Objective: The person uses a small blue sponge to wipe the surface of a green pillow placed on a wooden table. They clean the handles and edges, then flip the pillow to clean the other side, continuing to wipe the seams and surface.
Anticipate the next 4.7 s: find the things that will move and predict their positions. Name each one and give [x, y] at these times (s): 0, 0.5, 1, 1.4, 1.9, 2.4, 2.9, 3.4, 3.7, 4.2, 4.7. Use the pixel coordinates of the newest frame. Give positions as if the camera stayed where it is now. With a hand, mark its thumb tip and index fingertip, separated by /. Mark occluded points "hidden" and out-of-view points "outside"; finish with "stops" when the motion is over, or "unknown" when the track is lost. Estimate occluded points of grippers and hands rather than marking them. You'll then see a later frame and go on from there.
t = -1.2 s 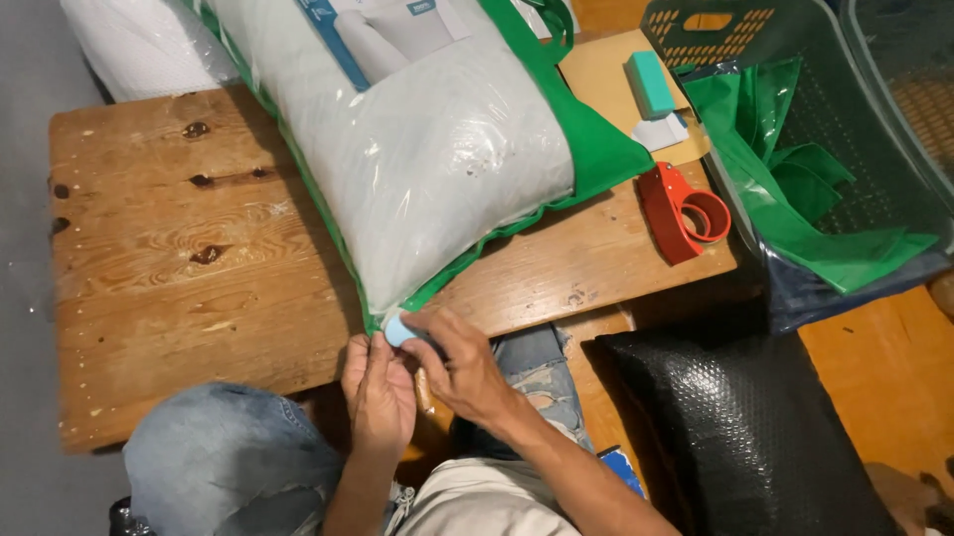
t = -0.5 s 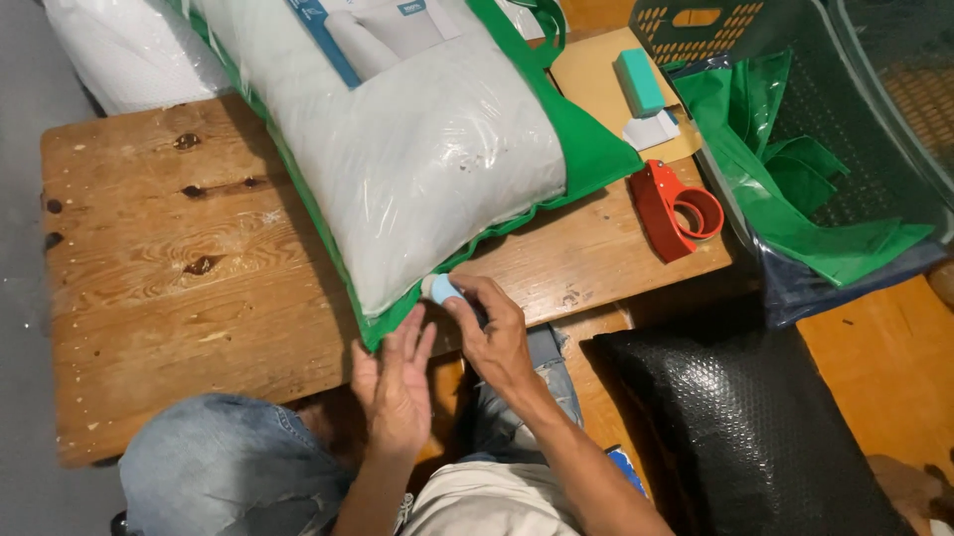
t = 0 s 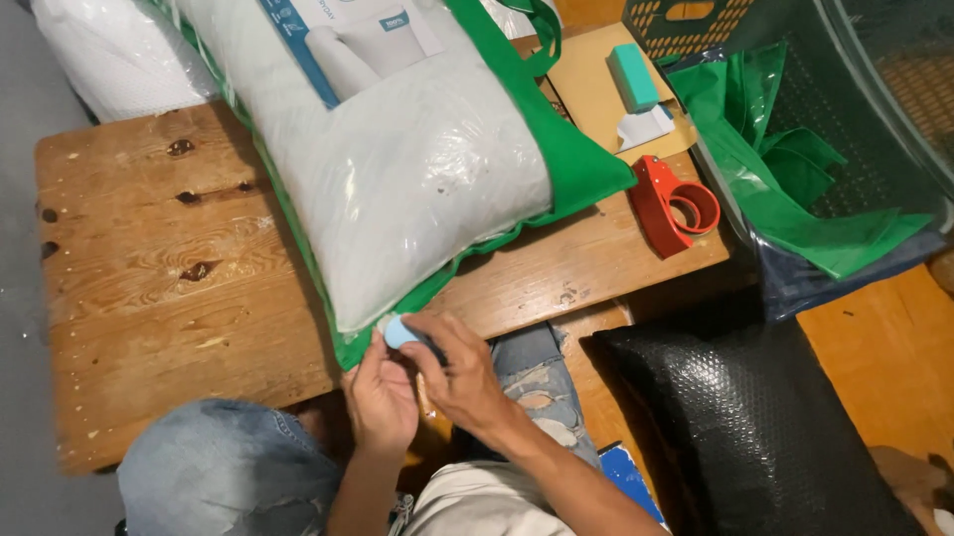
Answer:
small light blue sponge: [400, 331] [374, 345] [404, 321] [427, 299] [475, 273] [415, 304] [382, 347] [452, 316] [444, 299] [470, 284] [492, 284]
white pillow in green and clear carry bag: [400, 137] [391, 146] [396, 143] [386, 151] stops
left hand: [379, 334]/[389, 323] [368, 344]/[380, 343] [384, 318]/[402, 308] [376, 328]/[404, 331] [376, 325]/[407, 326] [351, 337]/[381, 328] [344, 340]/[372, 333] [407, 307]/[411, 299] [391, 320]/[396, 310] [391, 318]/[409, 310] [393, 315]/[414, 302]
right hand: [417, 336]/[413, 315] [391, 352]/[388, 327] [414, 333]/[414, 307] [428, 313]/[430, 290] [475, 289]/[476, 268] [420, 320]/[418, 296] [390, 353]/[385, 330] [454, 331]/[454, 304] [451, 315]/[449, 291] [471, 303]/[472, 279] [498, 303]/[497, 277]

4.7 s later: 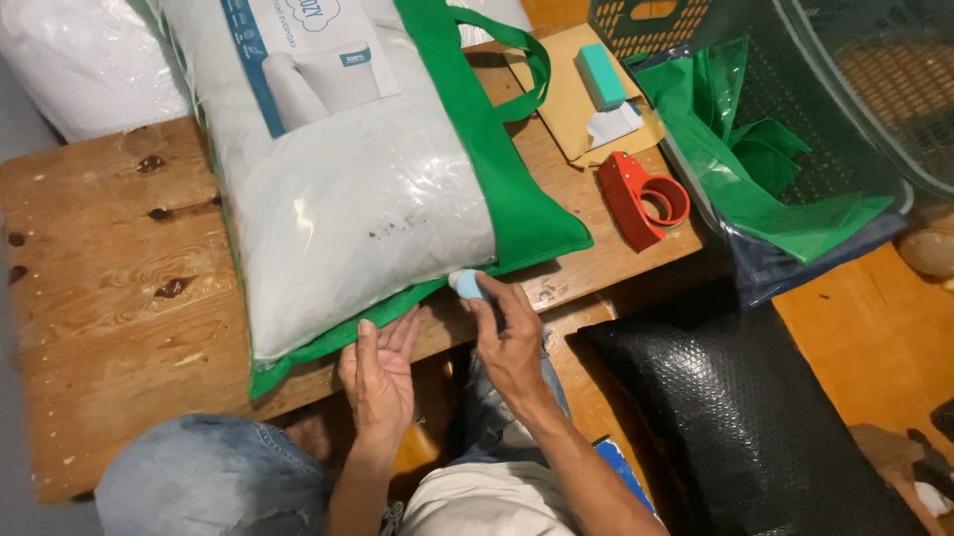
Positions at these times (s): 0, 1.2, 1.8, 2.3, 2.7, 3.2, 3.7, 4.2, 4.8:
small light blue sponge: [468, 284] [429, 305] [476, 283] [498, 282] [482, 289] [557, 284] [491, 294] [523, 291] [504, 293]
left hand: [371, 321]/[393, 307] [407, 290]/[418, 314] [402, 309]/[427, 301] [419, 301]/[440, 300] [418, 304]/[448, 300] [415, 300]/[453, 299] [445, 295]/[460, 312] [446, 296]/[478, 308] [471, 296]/[490, 306]
right hand: [475, 302]/[473, 276] [439, 319]/[439, 292] [481, 299]/[482, 275] [498, 299]/[502, 274] [483, 305]/[490, 280] [552, 294]/[567, 276] [499, 309]/[504, 285] [522, 306]/[528, 285] [513, 309]/[519, 284]

